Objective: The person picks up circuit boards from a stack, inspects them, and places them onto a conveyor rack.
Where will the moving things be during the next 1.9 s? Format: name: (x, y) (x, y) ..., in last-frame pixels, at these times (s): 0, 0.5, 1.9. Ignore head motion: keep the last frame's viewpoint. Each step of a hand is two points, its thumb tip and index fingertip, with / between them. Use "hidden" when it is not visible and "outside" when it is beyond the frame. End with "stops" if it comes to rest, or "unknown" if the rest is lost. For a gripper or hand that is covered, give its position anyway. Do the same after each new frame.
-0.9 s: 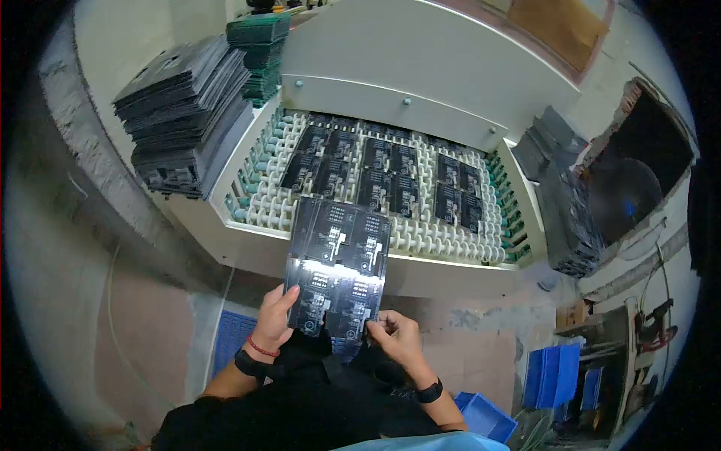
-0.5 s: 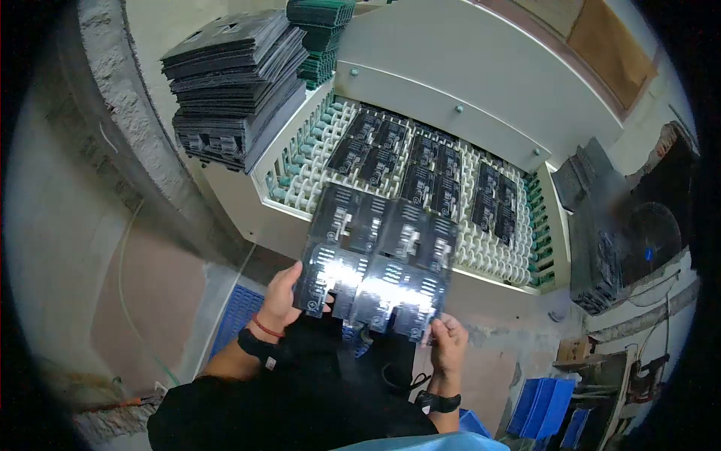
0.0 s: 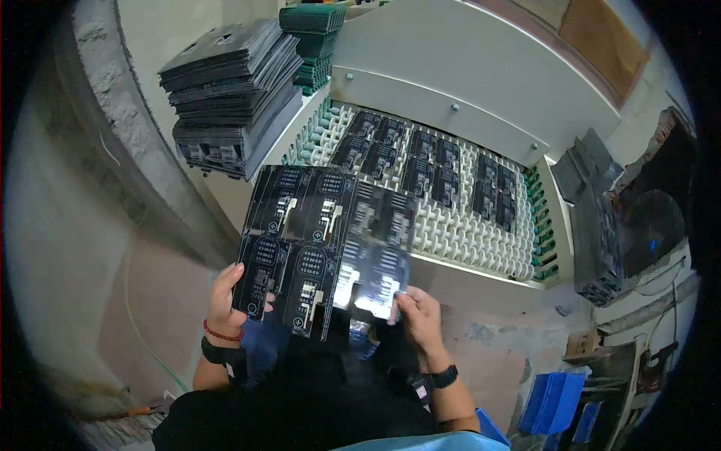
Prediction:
bunch of black circuit boards: (293, 248) (298, 250) (368, 255)
black circuit board: (370, 248) (362, 227) (351, 189)
left hand: (238, 264)/(259, 263) (247, 266)/(266, 264) (350, 284)/(358, 273)
right hand: (401, 295)/(394, 298) (384, 270)/(379, 271) (440, 310)/(435, 311)

